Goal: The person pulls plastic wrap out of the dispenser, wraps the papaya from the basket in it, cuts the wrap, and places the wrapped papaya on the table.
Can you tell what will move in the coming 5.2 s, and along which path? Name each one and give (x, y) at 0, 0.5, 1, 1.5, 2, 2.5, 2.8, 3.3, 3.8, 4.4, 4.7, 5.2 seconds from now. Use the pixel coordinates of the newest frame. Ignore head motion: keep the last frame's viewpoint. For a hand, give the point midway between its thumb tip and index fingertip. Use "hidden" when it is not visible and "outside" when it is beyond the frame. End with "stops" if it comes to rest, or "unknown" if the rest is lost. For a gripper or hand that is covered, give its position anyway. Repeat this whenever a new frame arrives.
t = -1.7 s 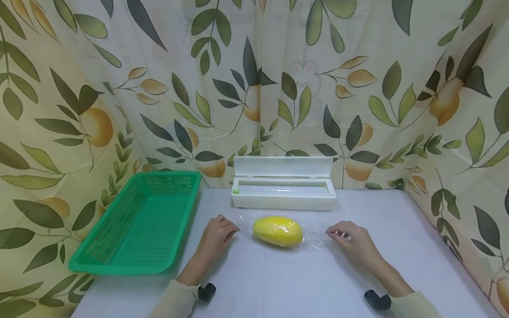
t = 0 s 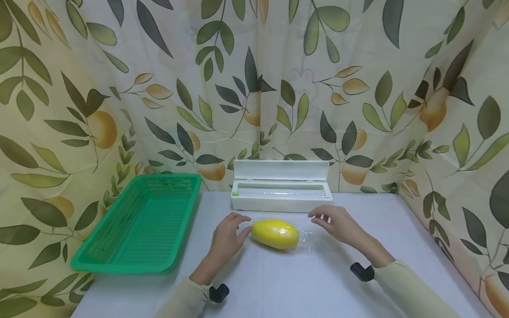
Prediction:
yellow papaya: (275, 234) (273, 237) (272, 235) (280, 238) (283, 239) (282, 237) (280, 238) (283, 238) (286, 238) (287, 237) (283, 237) (280, 237)
clear plastic wrap sheet: (281, 236) (282, 244) (281, 249) (281, 253) (282, 255) (284, 254) (281, 251) (281, 247) (282, 244) (281, 244) stops
left hand: (260, 224) (280, 234) (281, 238) (283, 241) (285, 241) (282, 258) (284, 267) (292, 272) (290, 260) (289, 249) (287, 250) (284, 245)
right hand: (319, 220) (287, 225) (290, 234) (294, 242) (296, 242) (302, 262) (302, 271) (300, 266) (298, 256) (294, 242) stops

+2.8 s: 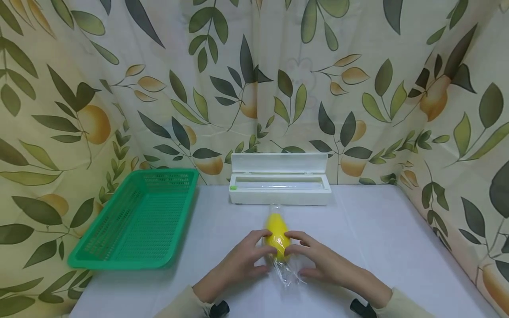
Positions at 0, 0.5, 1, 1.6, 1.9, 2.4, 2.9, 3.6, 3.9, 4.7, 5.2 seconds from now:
left hand: (283, 261) (291, 266) (288, 254) (288, 243) (286, 244) (283, 239) (283, 236) (283, 233) (282, 233) (284, 242) (284, 237)
right hand: (301, 264) (299, 260) (297, 250) (292, 236) (290, 237) (290, 239) (290, 239) (286, 235) (285, 235) (288, 238) (290, 238)

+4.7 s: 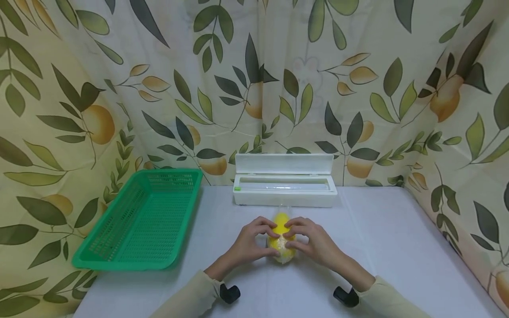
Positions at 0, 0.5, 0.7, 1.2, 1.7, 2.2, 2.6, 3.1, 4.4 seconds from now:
left hand: (289, 245) (289, 240) (290, 239) (289, 234) (289, 234) (289, 230) (289, 225) (294, 227) (287, 241)
right hand: (293, 241) (295, 240) (295, 240) (298, 238) (296, 238) (300, 236) (308, 231) (314, 230) (302, 242)

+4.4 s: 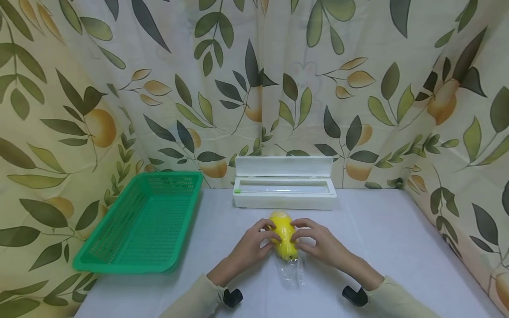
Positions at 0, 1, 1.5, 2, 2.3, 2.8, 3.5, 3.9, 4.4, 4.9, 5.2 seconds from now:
clear plastic wrap sheet: (288, 248) (285, 239) (285, 235) (284, 233) stops
left hand: (287, 243) (290, 254) (290, 245) (289, 241) (289, 240) (291, 242) (291, 239) (292, 237) (290, 234) stops

